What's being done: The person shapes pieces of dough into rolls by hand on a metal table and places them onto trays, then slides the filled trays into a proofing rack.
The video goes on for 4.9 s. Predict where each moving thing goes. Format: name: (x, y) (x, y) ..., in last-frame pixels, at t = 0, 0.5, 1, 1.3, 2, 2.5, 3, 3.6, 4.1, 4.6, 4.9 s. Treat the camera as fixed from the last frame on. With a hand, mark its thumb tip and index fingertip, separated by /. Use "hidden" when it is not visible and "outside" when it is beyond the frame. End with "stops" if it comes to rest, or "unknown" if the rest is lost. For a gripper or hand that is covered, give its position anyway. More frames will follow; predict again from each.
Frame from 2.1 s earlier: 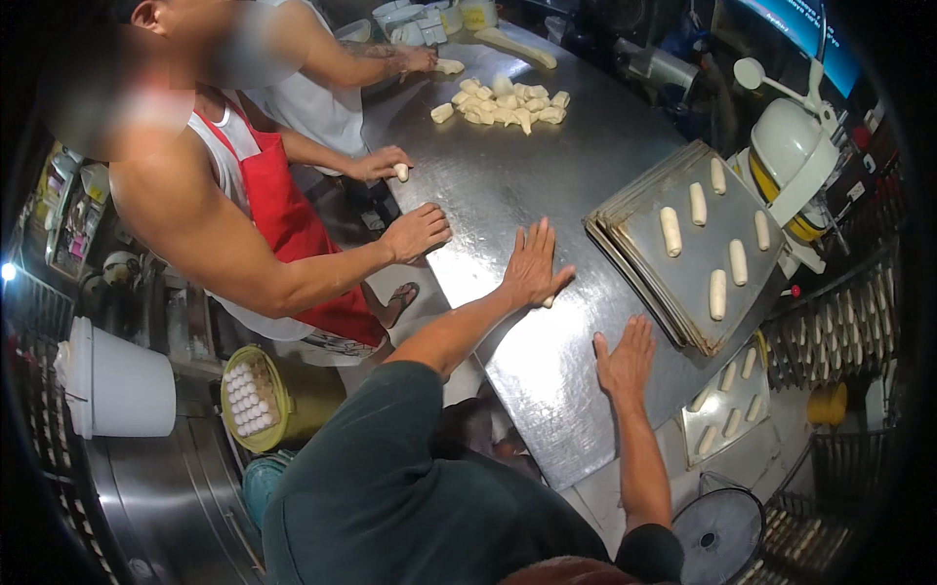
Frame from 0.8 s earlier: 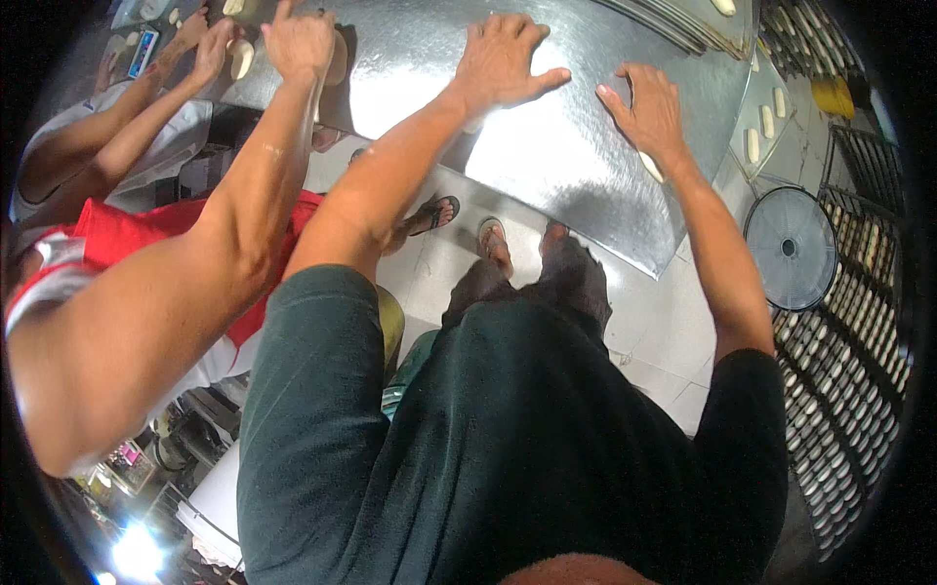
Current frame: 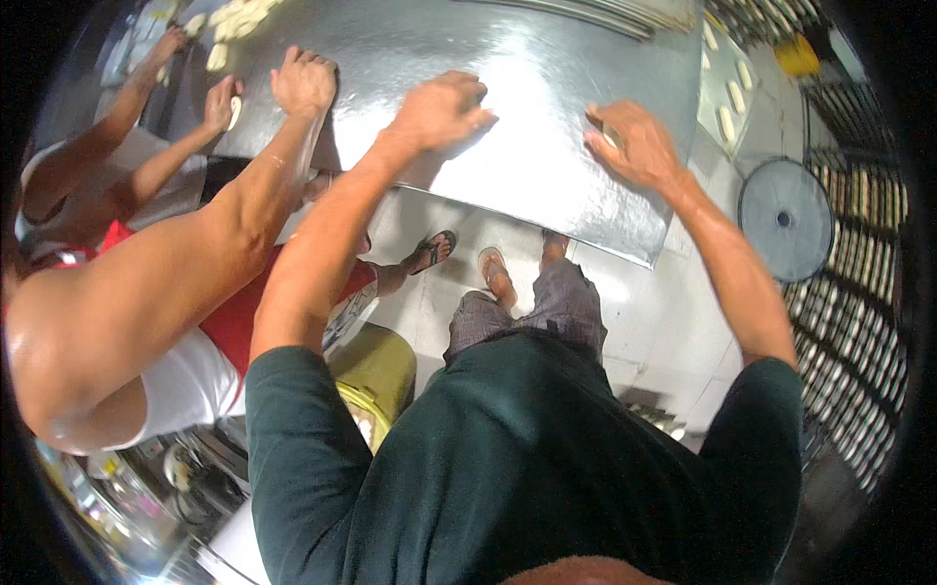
dough roll: hidden hidden (456, 123) (462, 103) (454, 137) (456, 136) hidden hidden hidden (435, 133) (435, 133)
dough roll: (608, 136) (608, 145) (609, 155) (604, 131) (614, 163) (617, 155) (622, 204) (620, 179) (617, 158) stops
dough roll: outside outside outside outside outside outside outside outside outside outside (683, 47)
left hand: (495, 112)/(480, 81) (481, 126)/(471, 96) (479, 123)/(458, 106) (477, 103)/(459, 94) (478, 131)/(453, 119) (475, 146)/(453, 133) (493, 197)/(462, 143) (476, 139)/(434, 93) (488, 62)/(463, 47) (507, 7)/(512, 15) (521, 15)/(518, 17)
right hand: (589, 134)/(595, 105) (585, 135)/(597, 115) (588, 148)/(605, 133) (585, 122)/(602, 117) (587, 151)/(607, 142) (590, 153)/(608, 142) (580, 219)/(605, 158) (566, 170)/(584, 115) (674, 32)/(679, 24) outside outside

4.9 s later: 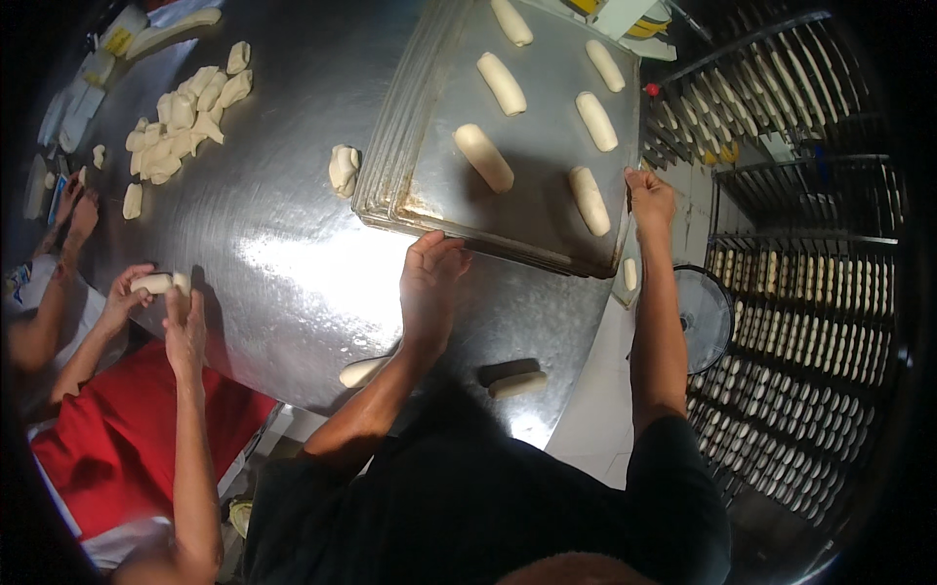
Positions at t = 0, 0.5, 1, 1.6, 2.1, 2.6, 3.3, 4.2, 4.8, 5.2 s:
metal baking tray: (530, 135) (542, 170) (592, 265) (754, 306) (773, 297) (786, 263) (806, 297) (820, 356) (834, 313) (838, 302)
metal baking tray: (628, 271) (628, 271) (628, 271) (628, 271) (628, 271) (638, 271) (743, 290) (846, 199) (873, 184) (877, 193)
left hand: (450, 250)/(446, 236) (465, 296)/(449, 262) (524, 357)/(511, 324) (641, 355)/(633, 354) (622, 279)/(615, 281) (609, 301)/(608, 296) (680, 317)/(678, 310) (834, 168)/(835, 167) (873, 158)/(876, 161) (876, 166)/(877, 170)
right hand: (626, 164)/(633, 172) (645, 220)/(633, 221) (658, 323)/(650, 309) (756, 387)/(754, 370) (783, 360)/(781, 352) (790, 326)/(788, 315) (805, 348)/(806, 336) (798, 385)/(794, 387) (812, 340)/(808, 343) (816, 326)/(811, 329)

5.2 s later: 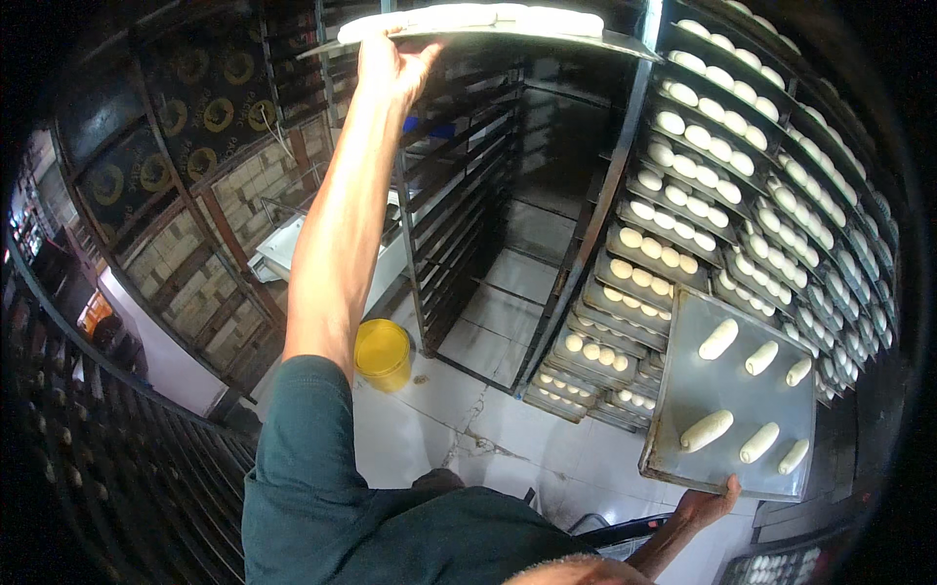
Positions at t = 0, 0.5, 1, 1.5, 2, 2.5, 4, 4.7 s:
metal baking tray: (736, 395) (721, 378) (691, 381) (601, 288) (433, 131) (477, 81) hidden hidden
metal baking tray: (476, 35) (508, 28) (531, 36) hidden hidden hidden hidden hidden
left hand: (395, 25)/(410, 17) outside (494, 5)/(506, 7) (472, 270)/(518, 265) (336, 137)/(358, 130) (358, 121)/(413, 119) outside outside
right hand: (736, 479)/(733, 463) (714, 466)/(720, 448) (675, 471)/(690, 458) (621, 425)/(643, 389) (489, 230)/(487, 219) (519, 90)/(511, 90) unknown

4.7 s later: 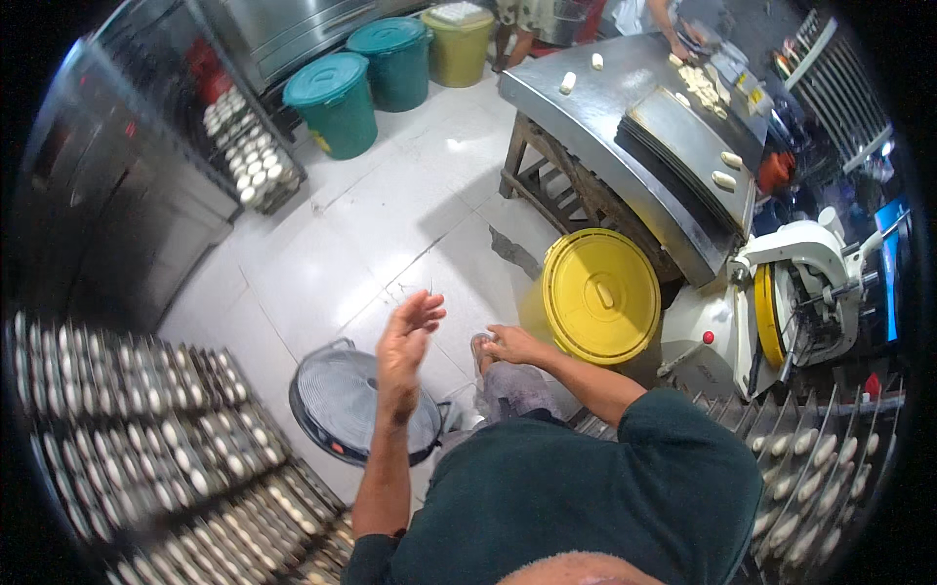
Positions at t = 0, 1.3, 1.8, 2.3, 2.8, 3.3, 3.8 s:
dough roll: (597, 61) (597, 61) (593, 90) (612, 96) (599, 84) (631, 91) hidden
dough roll: (567, 82) (567, 82) (571, 88) (585, 95) (627, 84) (674, 112) (674, 112)
left hand: (422, 342)/(425, 297) (515, 46)/(519, 45) (589, 88)/(608, 89) (619, 97)/(643, 94) (594, 79)/(607, 87) (635, 82)/(644, 93) (672, 113)/(691, 114)
right hand: (483, 350)/(489, 328) (590, 123)/(605, 123) (565, 103)/(584, 118) (592, 110)/(613, 128) (619, 88)/(626, 97) (639, 87)/(658, 101) (670, 122)/(683, 130)

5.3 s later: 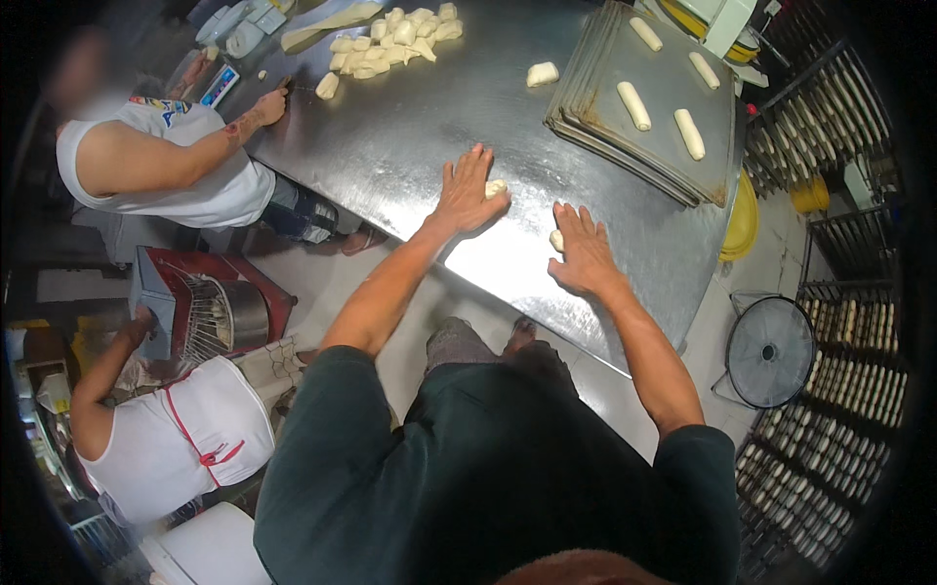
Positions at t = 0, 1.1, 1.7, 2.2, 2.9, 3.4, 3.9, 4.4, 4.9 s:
dough roll: (493, 189) hidden hidden (491, 198) (497, 192) (499, 198) (479, 189) (459, 179) (472, 189)
dough roll: (558, 240) hidden (612, 293) (607, 276) (599, 255) (599, 261) (595, 264) (585, 243) (567, 265)
left hand: (494, 192)/(480, 155) (530, 210)/(530, 167) (514, 203)/(507, 186) (505, 212)/(493, 199) (510, 204)/(497, 189) (511, 207)/(498, 195) (509, 224)/(495, 204) (528, 168)/(507, 125) (518, 196)/(502, 147)
right hand: (554, 252)/(563, 207) (582, 236)/(603, 211) (597, 234)/(604, 225) (593, 249)/(603, 252) (581, 241)/(597, 242) (580, 244)/(598, 251) (572, 253)/(593, 244) (574, 223)/(605, 195) (567, 257)/(588, 217)

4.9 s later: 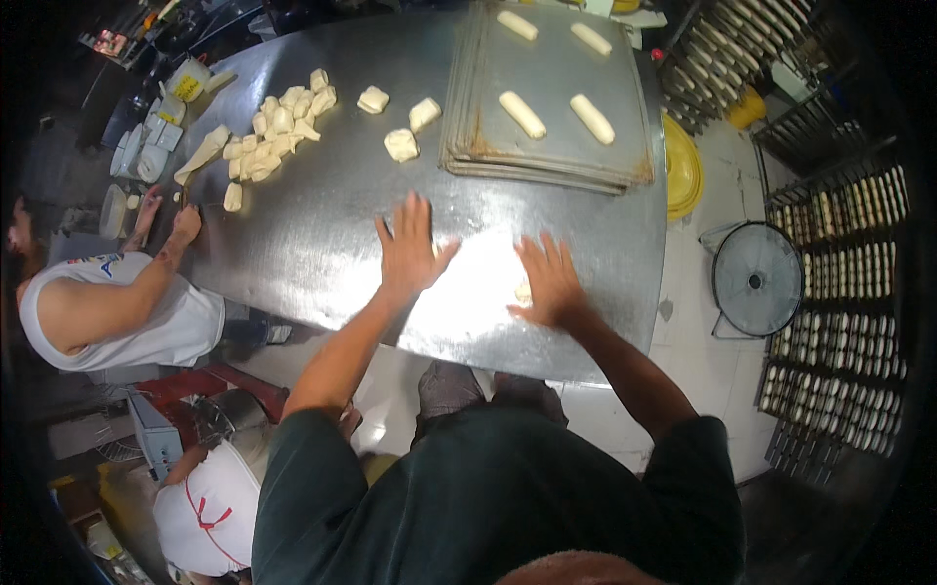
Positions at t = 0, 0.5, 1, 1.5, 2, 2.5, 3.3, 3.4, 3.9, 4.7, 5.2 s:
metal baking tray: (556, 88) (556, 88) (556, 88) (576, 111) (576, 106) (541, 101) (458, 74) (487, 87) (637, 141) (613, 149) (613, 149)
stack of metal baking trays: (545, 124) (545, 124) (545, 124) (545, 124) (547, 118) (521, 112) (435, 84) (439, 113) stops
dough roll: (398, 268) (414, 274) (472, 84) (532, 31) stops
dough roll: (524, 292) (549, 65) (543, 79) stops
dough piece: (423, 113) (423, 113) (423, 113) (423, 113) (421, 136) (384, 240) stops
dough piece: (400, 143) (400, 143) (400, 143) (400, 143) (403, 163) (358, 265) (356, 263) (356, 263) (351, 278) (361, 227) (551, 309)
dough piece: (373, 99) (373, 99) (373, 99) (395, 134) (382, 172) (340, 253) (333, 254) (333, 254) (304, 266) (318, 250) (379, 305)
left hand: (451, 249)/(419, 204) (419, 306)/(433, 256) (468, 143)/(471, 75) (416, 149)/(411, 130) (419, 167)/(423, 135) (363, 257)/(351, 244) (366, 175)/(350, 158) (371, 185)/(353, 164) (366, 303)/(337, 251) (314, 229)/(321, 245) (394, 297)/(388, 269)
right hand: (519, 290)/(527, 245) (531, 81)/(543, 63) (529, 136)/(524, 103) (646, 107)/(657, 114) (645, 111)/(642, 126) (617, 107)/(622, 124) (554, 80)/(558, 92) (576, 87)/(578, 98) (698, 167)/(697, 167) (361, 228)/(369, 221) (563, 307)/(561, 282)

